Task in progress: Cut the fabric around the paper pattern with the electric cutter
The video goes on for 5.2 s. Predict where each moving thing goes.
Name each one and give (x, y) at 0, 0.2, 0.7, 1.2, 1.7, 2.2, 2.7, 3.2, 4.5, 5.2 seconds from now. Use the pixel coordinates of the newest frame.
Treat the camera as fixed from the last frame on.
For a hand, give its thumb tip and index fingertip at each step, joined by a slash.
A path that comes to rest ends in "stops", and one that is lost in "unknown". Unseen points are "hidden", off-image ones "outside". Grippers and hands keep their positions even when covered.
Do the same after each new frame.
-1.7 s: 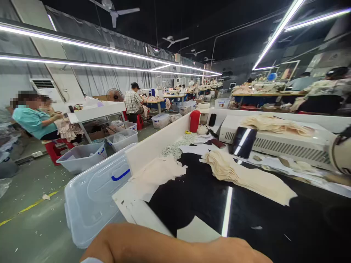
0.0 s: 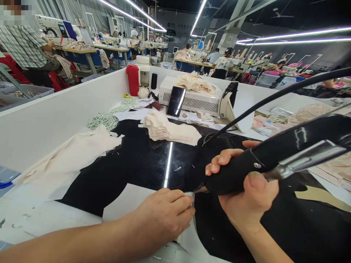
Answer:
black electric fabric cutter: (271, 159) (271, 158) (271, 157) (271, 159) (270, 158) (266, 157) (266, 153) (314, 193) (318, 206) (317, 205)
off-white fabric piece: (158, 213) (157, 214) (157, 214) (156, 215) (156, 215) (156, 215) (156, 214) (145, 191) stops
left hand: (192, 215)/(192, 211) (189, 214)/(192, 211) (190, 214)/(192, 211) (192, 214)/(192, 210) (188, 212)/(191, 209) (187, 215)/(190, 209) (186, 214)/(189, 207) (187, 205)/(189, 199) (193, 230)/(194, 218) (194, 229)/(194, 219)
right hand: (245, 168)/(244, 147) (245, 167)/(245, 146) (247, 165)/(248, 145) (246, 169)/(244, 147) (241, 164)/(243, 147) (236, 165)/(239, 145) (236, 165)/(242, 143) (282, 194)/(286, 166) (285, 213)/(288, 180) (284, 205)/(290, 179)

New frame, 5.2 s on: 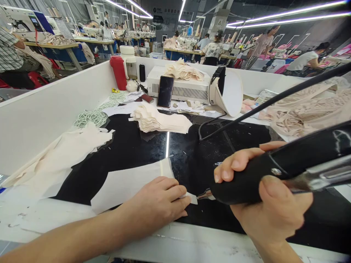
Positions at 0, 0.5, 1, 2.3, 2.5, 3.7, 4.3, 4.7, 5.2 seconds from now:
black electric fabric cutter: (286, 168) (290, 170) (288, 161) (293, 172) (286, 172) (298, 177) (306, 162) (299, 162) (277, 136)
off-white fabric piece: (143, 184) (146, 183) (150, 187) (151, 187) (150, 187) (150, 186) (157, 184) (157, 183) (167, 183)
left hand: (190, 210)/(189, 201) (189, 207)/(186, 199) (188, 210)/(182, 208) (188, 210)/(184, 203) (189, 210)/(184, 203) (189, 208)/(185, 200) (176, 184)/(178, 183) (175, 184)/(177, 184) (165, 189)/(168, 192)
right hand: (258, 172)/(267, 150) (258, 172)/(267, 152) (258, 163)/(268, 144) (260, 173)/(268, 150) (248, 174)/(260, 153) (267, 178)/(275, 157) (265, 165)/(274, 148) (252, 163)/(261, 151) (238, 138)/(248, 134)

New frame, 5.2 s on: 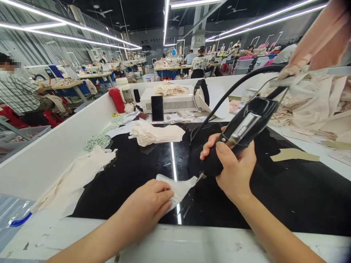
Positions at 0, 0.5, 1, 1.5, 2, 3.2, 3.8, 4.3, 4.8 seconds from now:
black electric fabric cutter: (241, 134) (220, 139) (216, 138) (213, 141) (220, 146) (222, 149) (235, 166) (228, 149) (206, 134)
off-white fabric piece: (171, 192) (166, 201) (163, 202) (163, 203) (165, 204) (167, 202) (172, 203) (175, 203) (176, 205)
left hand: (170, 198)/(173, 201) (182, 199)/(190, 177) (176, 201)/(182, 184) (176, 201)/(183, 185) (177, 202)/(188, 183) (164, 187)/(175, 186) (168, 190)/(176, 186) (171, 190)/(178, 188) (172, 190)/(180, 190)
right hand: (213, 140)/(224, 135) (195, 145)/(205, 143) (190, 144)/(201, 141) (188, 146)/(200, 143) (189, 154)/(200, 147) (195, 162)/(203, 156) (212, 175)/(219, 157) (207, 153)/(219, 141) (183, 139)/(199, 133)

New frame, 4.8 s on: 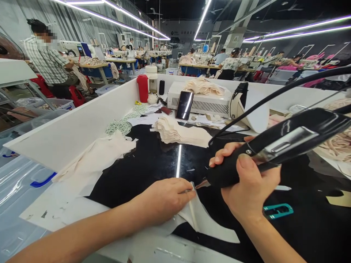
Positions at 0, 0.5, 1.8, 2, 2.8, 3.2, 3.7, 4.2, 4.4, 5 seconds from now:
black electric fabric cutter: (266, 150) (278, 157) (294, 169) (292, 167) (315, 178) (318, 180) (345, 211) (343, 212) (334, 199) (328, 192)
off-white fabric piece: (188, 213) (187, 211) (184, 211) (184, 211) (182, 211) (181, 209) (171, 199) (170, 197) (170, 198) (173, 203)
left hand: (185, 196)/(193, 197) (186, 196)/(194, 196) (181, 198)/(189, 199) (181, 198)/(190, 199) (189, 209)/(194, 210) (188, 208)/(195, 210) (190, 216)/(197, 214) (188, 216)/(195, 216) (191, 219)/(197, 216) (199, 227)/(204, 222)
right hand: (232, 148)/(248, 144) (238, 154)/(253, 148) (243, 165)/(252, 154) (238, 163)/(250, 157) (250, 172)/(257, 161) (251, 173)/(261, 164) (284, 205)/(290, 182) (282, 204)/(290, 182) (278, 196)/(283, 176) (265, 187)/(274, 171)

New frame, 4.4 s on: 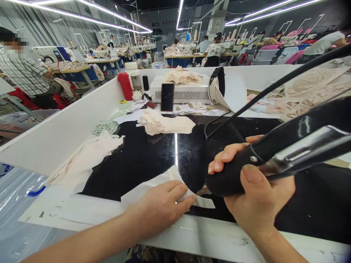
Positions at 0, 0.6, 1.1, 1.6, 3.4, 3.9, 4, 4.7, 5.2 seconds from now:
black electric fabric cutter: (274, 153) (269, 148) (258, 141) (273, 120) (315, 121) stops
off-white fabric piece: (165, 187) (168, 190) (169, 190) (175, 189) (176, 230) (177, 232) stops
left hand: (185, 202)/(191, 198) (193, 207)/(197, 202) (195, 210)/(199, 202) (173, 173)/(171, 171) (209, 207)/(185, 196) (209, 211)/(185, 201) (210, 211)/(184, 200) (209, 209)/(184, 201) (207, 207)/(184, 200)
right hand: (239, 161)/(249, 145) (230, 156)/(242, 143) (220, 148)/(232, 137) (220, 154)/(227, 138) unknown

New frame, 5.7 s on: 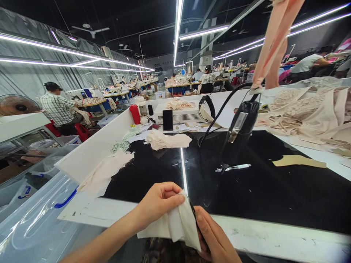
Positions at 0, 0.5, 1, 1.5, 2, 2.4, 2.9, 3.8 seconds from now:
off-white fabric piece: (176, 223) (176, 223) (176, 224) (179, 225) (179, 225) (179, 228) (180, 228) (173, 233)
left hand: (194, 197)/(184, 201) (194, 197)/(183, 202) (194, 197)/(184, 202) (196, 201)/(184, 206) (197, 202)/(185, 207) (199, 203)/(185, 210) (198, 207)/(185, 211) (189, 220)/(183, 221)
right hand: (194, 209)/(186, 228) (193, 210)/(189, 231) (193, 210)/(188, 230) (194, 210)/(188, 228) (193, 210)/(189, 231) (193, 211)/(188, 230) (197, 209)/(193, 231) (196, 219)/(193, 235)

